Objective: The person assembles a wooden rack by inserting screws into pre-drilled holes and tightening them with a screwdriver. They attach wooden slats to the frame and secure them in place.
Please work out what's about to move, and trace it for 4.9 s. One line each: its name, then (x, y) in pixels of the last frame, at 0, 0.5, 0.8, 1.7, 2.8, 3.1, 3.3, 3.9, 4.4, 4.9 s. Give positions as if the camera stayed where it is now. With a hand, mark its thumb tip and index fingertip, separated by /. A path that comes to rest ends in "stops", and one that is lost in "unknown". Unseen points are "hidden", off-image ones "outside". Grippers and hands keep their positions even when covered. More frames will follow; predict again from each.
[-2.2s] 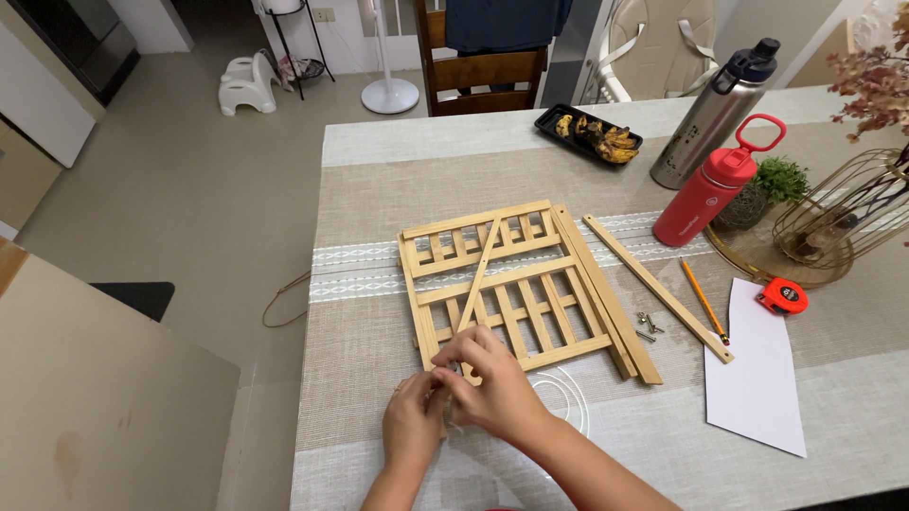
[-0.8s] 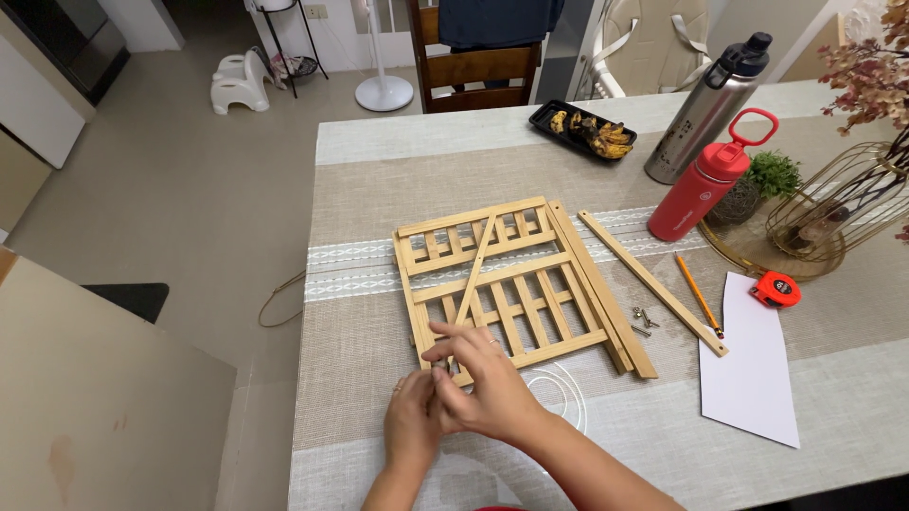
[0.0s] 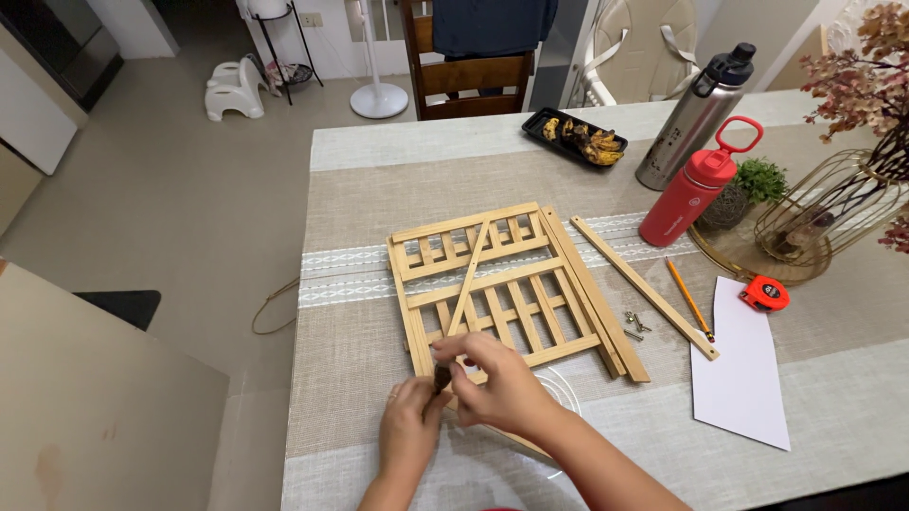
black-handled screwdriver: (442, 376) (448, 364) (445, 372) (439, 380) (494, 345) (520, 384) (527, 398) (532, 389) (548, 398) (548, 398)
left hand: (446, 394)/(435, 390) (446, 391)/(437, 389) (450, 393)/(435, 392) (445, 397)/(439, 392) (447, 398)/(442, 384) (447, 399)/(444, 379) (449, 398)/(447, 380) (448, 395)/(448, 376) (441, 396)/(444, 382) (439, 397)/(442, 387)
right hand: (450, 372)/(440, 355) (444, 373)/(448, 344) (441, 376)/(447, 359) (441, 382)/(441, 364) (472, 351)/(476, 323) (510, 395)/(495, 365) (527, 421)/(513, 386) (527, 393)/(523, 379) (448, 408)/(438, 368) (456, 404)/(441, 359)

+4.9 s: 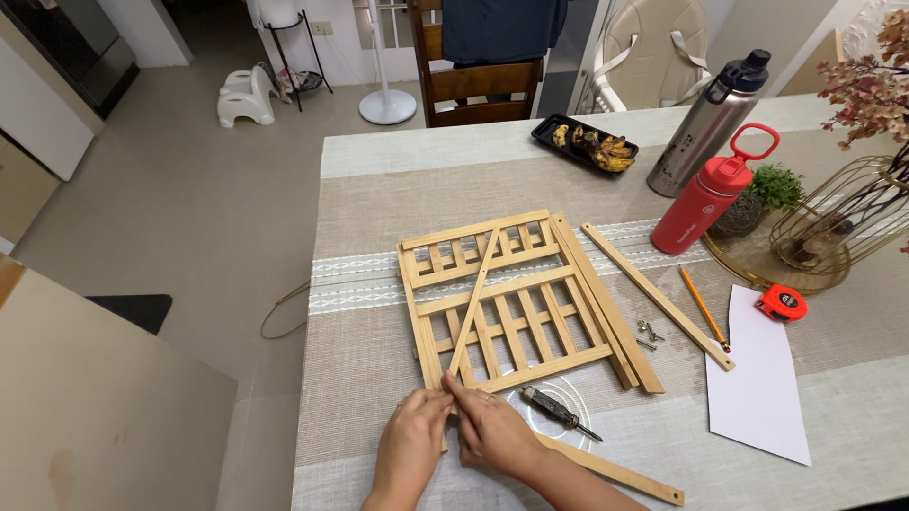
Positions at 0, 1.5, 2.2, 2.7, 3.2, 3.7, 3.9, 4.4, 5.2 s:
right hand: (463, 416)/(448, 371) (458, 418)/(447, 375) (460, 414)/(446, 371) (460, 416)/(447, 372) (460, 418)/(449, 372) (461, 420)/(447, 372) (459, 418)/(447, 372) (443, 406)/(454, 397) (445, 399)/(442, 394)

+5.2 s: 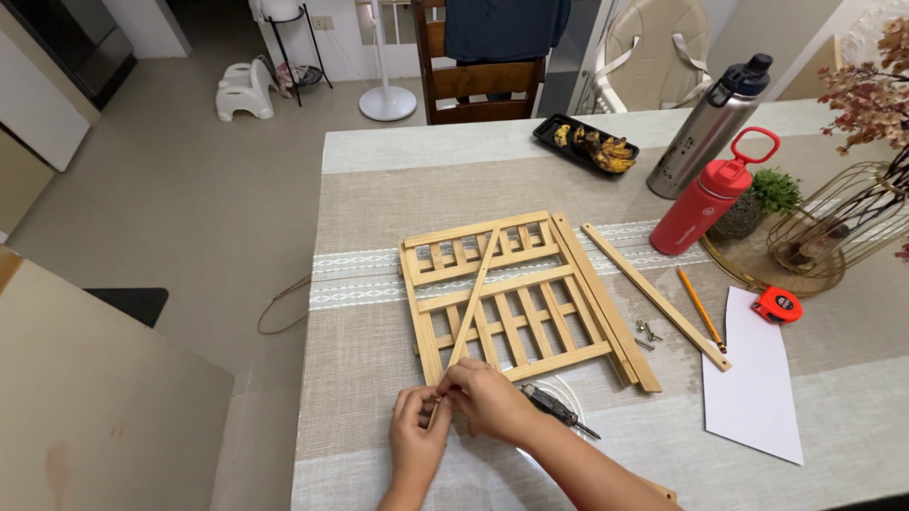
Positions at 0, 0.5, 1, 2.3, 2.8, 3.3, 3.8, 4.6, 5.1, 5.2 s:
right hand: (449, 397)/(446, 392) (442, 401)/(458, 396) (444, 402)/(452, 396) (439, 399)/(438, 391) (446, 398)/(449, 387) (444, 398)/(453, 390) (445, 402)/(449, 396) (447, 413)/(430, 375) (438, 399)/(447, 394) (443, 399)/(446, 390)

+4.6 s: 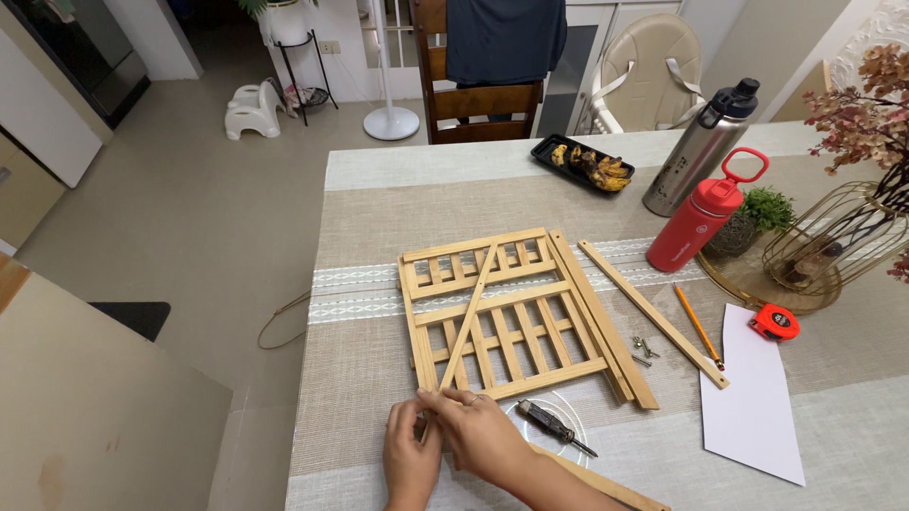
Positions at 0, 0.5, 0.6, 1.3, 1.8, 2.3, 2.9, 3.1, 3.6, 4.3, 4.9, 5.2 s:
right hand: (443, 427)/(425, 388) (433, 413)/(443, 407) (438, 413)/(441, 403) (437, 414)/(454, 409) (436, 412)/(443, 404) (440, 411)/(429, 396) (443, 409)/(438, 394) (444, 408)/(446, 405) (440, 412)/(450, 407) (442, 413)/(441, 407) (443, 414)/(442, 407) (445, 414)/(453, 405)

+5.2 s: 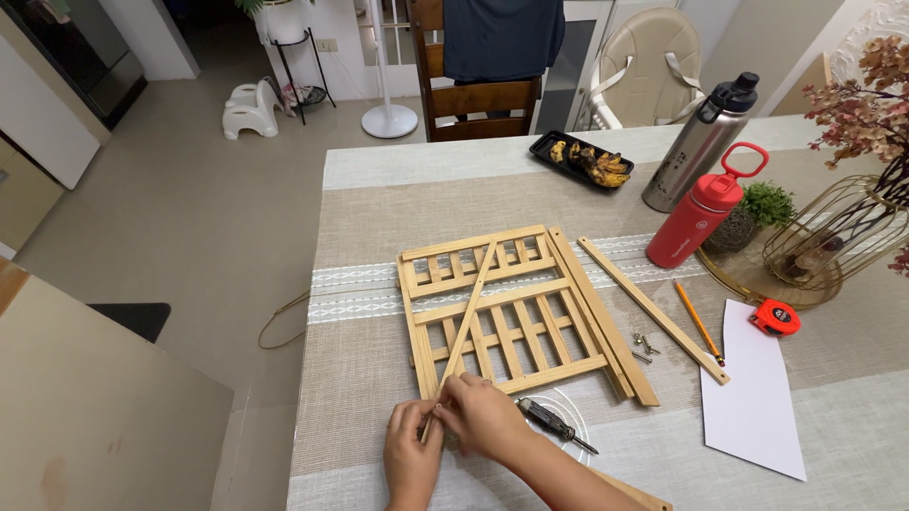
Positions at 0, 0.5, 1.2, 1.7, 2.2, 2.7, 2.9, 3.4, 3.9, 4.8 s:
right hand: (444, 414)/(452, 404) (440, 412)/(443, 407) (436, 417)/(443, 407) (439, 412)/(439, 405) (441, 413)/(447, 404) (442, 412)/(444, 402) (438, 419)/(434, 409) (441, 420)/(440, 412) (439, 413)/(446, 406) (625, 337)/(624, 332)

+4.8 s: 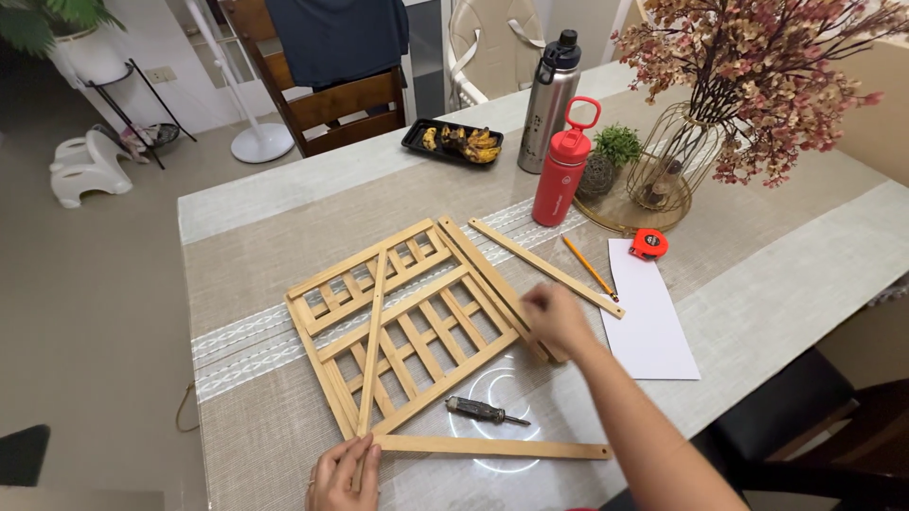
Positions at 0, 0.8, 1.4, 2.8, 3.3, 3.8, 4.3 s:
narrow wooden brace slat: (372, 352) (372, 352) (372, 361) (422, 332) (408, 329) (530, 275) (546, 267)
long wooden slat with end holes: (490, 447) (490, 447) (441, 386) (423, 370) (417, 365) (546, 303) (553, 287)
left hand: (374, 453)/(366, 443) (375, 451)/(369, 438) (376, 453)/(351, 420) (430, 441)/(432, 423) (430, 449)/(422, 423) (413, 449)/(412, 434) (413, 455)/(415, 440)
right hand: (525, 309)/(524, 304) (471, 417)/(461, 394) (450, 379)/(443, 342) (425, 335)/(436, 301) (413, 369)/(405, 356) (539, 309)/(545, 270) (567, 301)/(568, 277)

